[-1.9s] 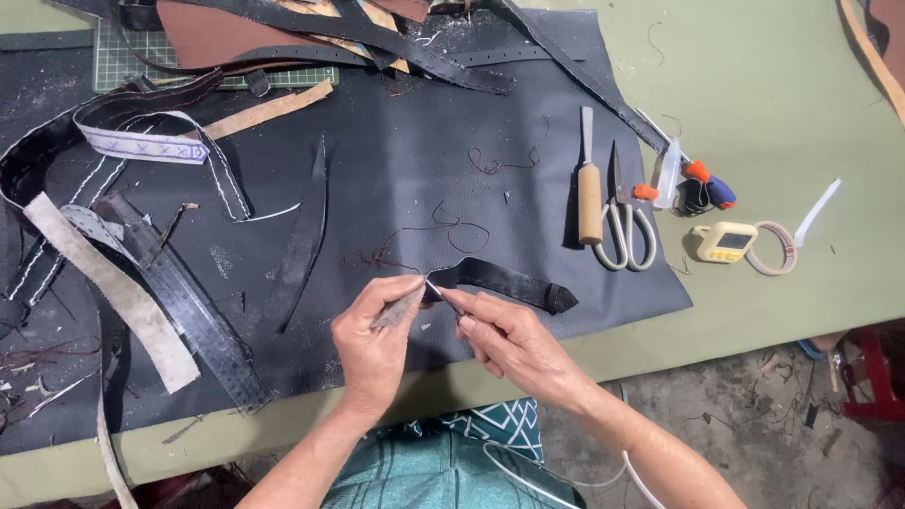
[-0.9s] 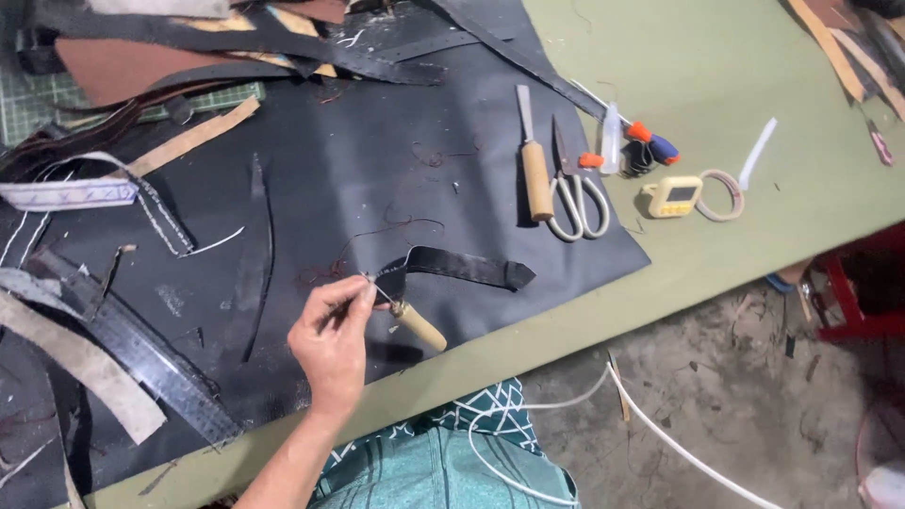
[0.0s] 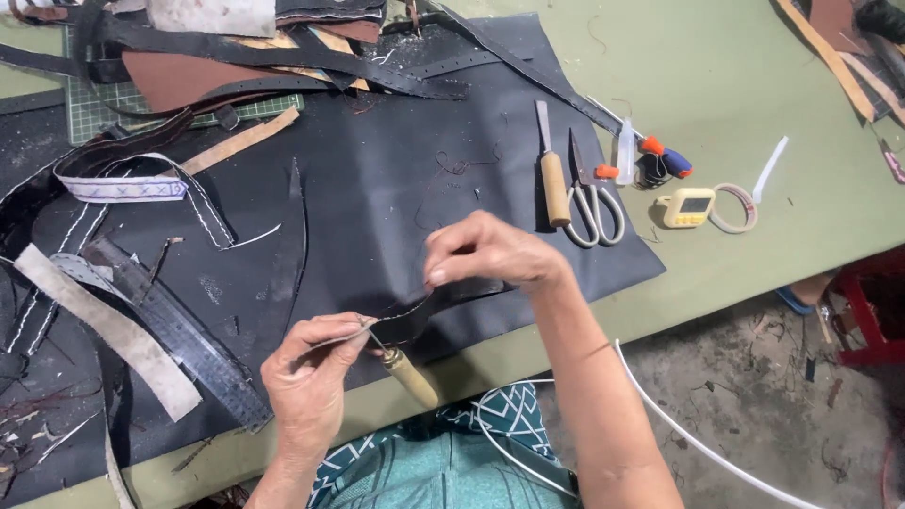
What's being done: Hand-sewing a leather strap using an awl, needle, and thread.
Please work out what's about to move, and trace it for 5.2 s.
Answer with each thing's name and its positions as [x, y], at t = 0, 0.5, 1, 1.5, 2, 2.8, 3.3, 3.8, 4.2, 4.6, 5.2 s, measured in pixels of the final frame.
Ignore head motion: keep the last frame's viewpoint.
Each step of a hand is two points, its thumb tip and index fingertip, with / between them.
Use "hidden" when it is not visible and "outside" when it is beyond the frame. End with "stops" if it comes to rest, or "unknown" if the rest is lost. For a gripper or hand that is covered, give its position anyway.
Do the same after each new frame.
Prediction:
black stitched leather strap: [407, 320] [352, 311] [351, 307] [437, 301] [431, 308] [403, 308] [403, 315] [404, 317] [403, 314] [405, 315] [395, 300]
wooden-handled awl: [407, 375] [360, 371] [360, 364] [442, 369] [434, 377] [397, 361] [397, 366] [398, 364] [396, 365] [397, 364] [386, 357]
dark red sewing thread: [427, 276] [474, 227] [494, 221] [422, 258] [410, 273] [409, 276] [415, 272] [397, 294] [411, 275] [421, 262] [415, 266]
left hand: [366, 339]/[355, 330] [296, 322]/[280, 315] [306, 319]/[291, 312] [415, 302]/[409, 293] [408, 300]/[398, 293] [376, 305]/[362, 300] [378, 316]/[367, 310] [381, 317]/[368, 310] [380, 316]/[367, 310] [381, 316]/[369, 310] [366, 293]/[355, 284]
right hand: [430, 281]/[432, 286] [501, 214]/[504, 220] [508, 192]/[514, 203] [427, 254]/[431, 262] [404, 267]/[406, 265] [424, 269]/[422, 268] [440, 247]/[443, 254] [410, 292]/[400, 287] [415, 255]/[422, 264] [432, 230]/[434, 241] [419, 255]/[419, 259]

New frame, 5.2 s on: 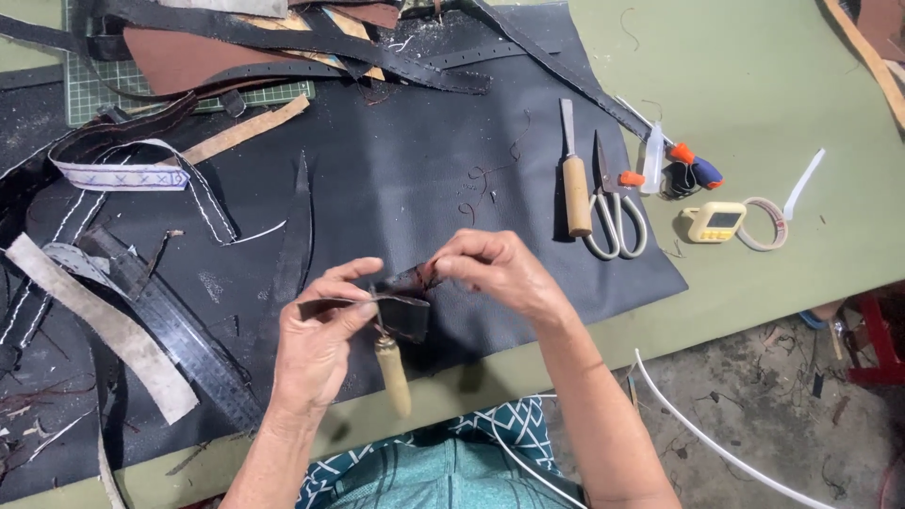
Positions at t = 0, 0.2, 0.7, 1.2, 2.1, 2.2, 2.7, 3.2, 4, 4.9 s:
black stitched leather strap: [406, 317] [370, 302] [250, 291] [287, 277] [350, 309] stops
wooden-handled awl: [392, 370] [367, 364] [256, 364] [299, 345] [424, 345] stops
dark red sewing thread: [427, 276] [456, 237] [450, 229] [512, 208] [518, 218] [513, 216] [494, 211] [473, 242] [487, 229] [505, 237]
left hand: [375, 304]/[364, 295] [335, 294]/[321, 291] [169, 300]/[137, 293] [243, 280]/[225, 275] [500, 245]/[503, 221] [492, 240]/[493, 227] [452, 228]/[455, 230] [450, 212]/[452, 218] [419, 205]/[410, 181] [461, 239]/[472, 234]
right hand: [433, 267]/[432, 270] [471, 228]/[468, 237] [517, 211]/[525, 223] [577, 185]/[577, 198] [538, 194]/[536, 207] [539, 189]/[537, 202] [532, 183]/[534, 183] [480, 225]/[481, 234] [519, 197]/[517, 207] [525, 196]/[524, 201]

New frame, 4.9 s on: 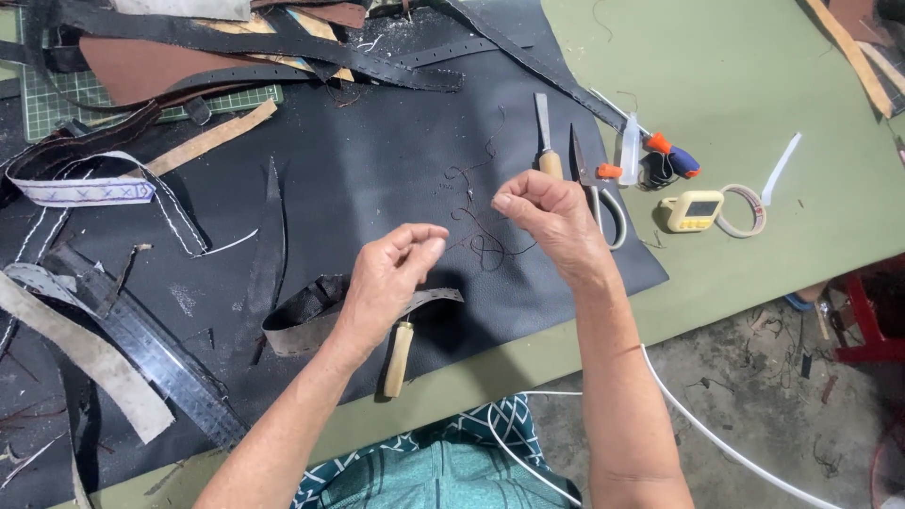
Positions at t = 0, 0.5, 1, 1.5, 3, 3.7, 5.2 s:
dark red sewing thread: [481, 240] [481, 235] [477, 229] [497, 206] [459, 237] [457, 236] [460, 227]
left hand: [436, 244]/[448, 238] [437, 250]/[442, 252] [428, 243]/[433, 247] [436, 215]/[450, 204] [411, 259]/[419, 266] [403, 260]/[411, 247] [423, 251]/[428, 251]
right hand: [498, 198]/[497, 203] [510, 198]/[506, 165] [524, 188]/[515, 163] [559, 151]/[554, 160] [512, 209]/[503, 189] [500, 213]/[506, 219] [510, 199]/[509, 199]

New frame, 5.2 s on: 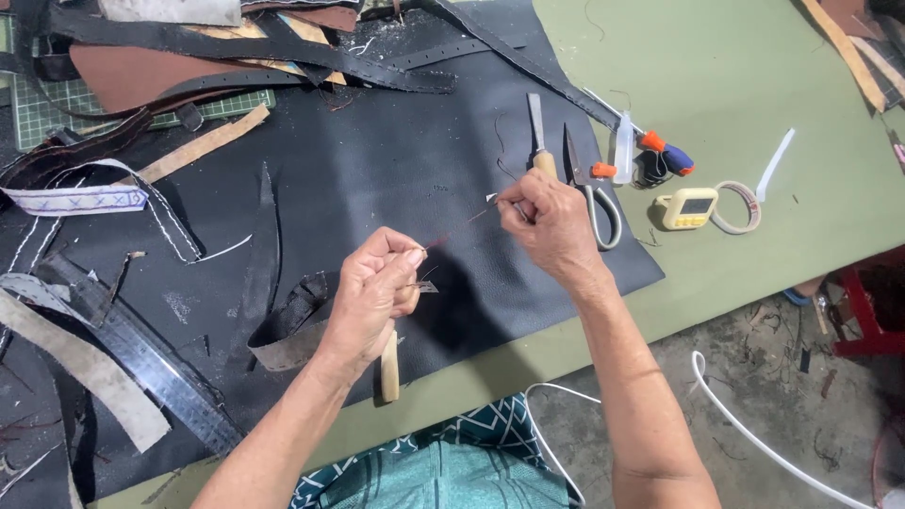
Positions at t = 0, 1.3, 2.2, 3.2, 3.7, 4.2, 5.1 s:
dark red sewing thread: [455, 229] [449, 269] [440, 260] [406, 272] [425, 263] [449, 252] [484, 211]
left hand: [418, 254]/[423, 254] [433, 272]/[439, 269] [376, 260]/[381, 256] [390, 245]/[394, 244] [327, 248]/[339, 249] [370, 248]/[353, 249] [294, 247]/[281, 256]
right hand: [505, 200]/[504, 200] [464, 258]/[459, 258] [488, 234]/[486, 234] [425, 289]/[405, 262] [461, 257]/[464, 264] [502, 228]/[502, 232] [688, 142]/[680, 142]

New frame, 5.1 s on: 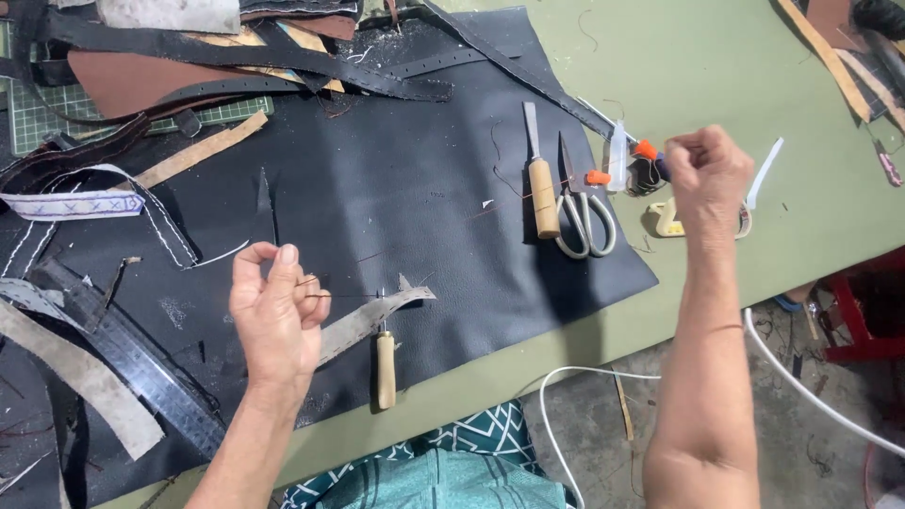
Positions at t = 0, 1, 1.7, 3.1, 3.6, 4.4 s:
black stitched leather strap: [339, 334] [339, 334] [339, 334] [339, 334] [290, 361] [287, 376]
dark red sewing thread: [481, 215] [374, 266] [400, 227] [452, 237] [483, 233] [493, 235]
left hand: [292, 249]/[279, 258] [349, 232]/[345, 211] [375, 204]/[371, 179] [420, 235]/[407, 199] [409, 327]/[395, 315] [382, 299]/[388, 302]
right hand: [681, 149]/[672, 149] [391, 283]/[380, 257] [413, 266]/[415, 240] [484, 205]/[480, 214] [534, 188]/[526, 197] [574, 187]/[571, 190]

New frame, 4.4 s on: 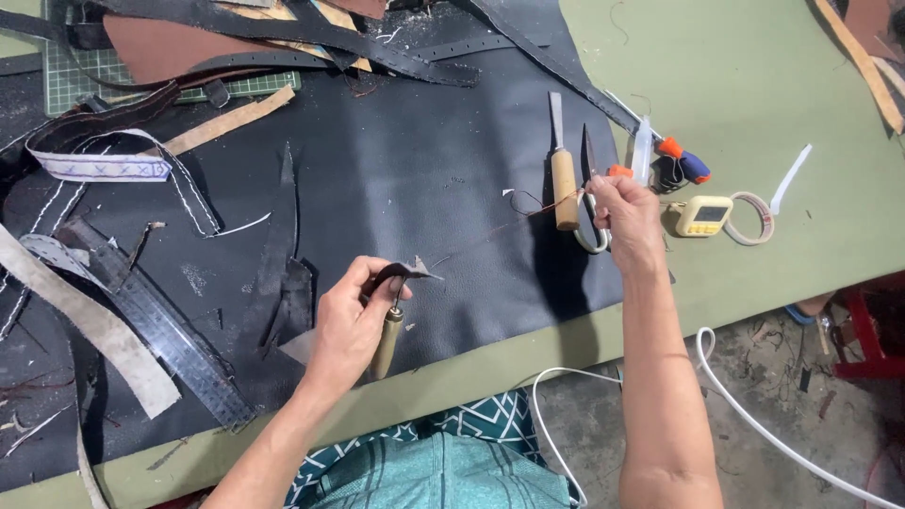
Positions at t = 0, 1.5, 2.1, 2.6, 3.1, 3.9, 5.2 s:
black stitched leather strap: [304, 344] [499, 384] [491, 382] [486, 367] [433, 303] [421, 357] [398, 338]
wooden-handled awl: [387, 339] [467, 404] [472, 402] [481, 390] [491, 378] [451, 323] [440, 302]
dark red sewing thread: [509, 223] [467, 274] stops
left hand: [397, 278]/[403, 281] [463, 364]/[455, 351] [453, 368]/[445, 364] [446, 357]/[446, 346] [435, 309]/[431, 308] [409, 277]/[410, 280] [403, 274]/[405, 262]
right hand: [595, 180]/[591, 182] [475, 381]/[465, 351] [467, 371]/[452, 365] [477, 369]/[461, 354] [467, 345]/[438, 317] [447, 310]/[425, 281] [445, 302]/[425, 266]

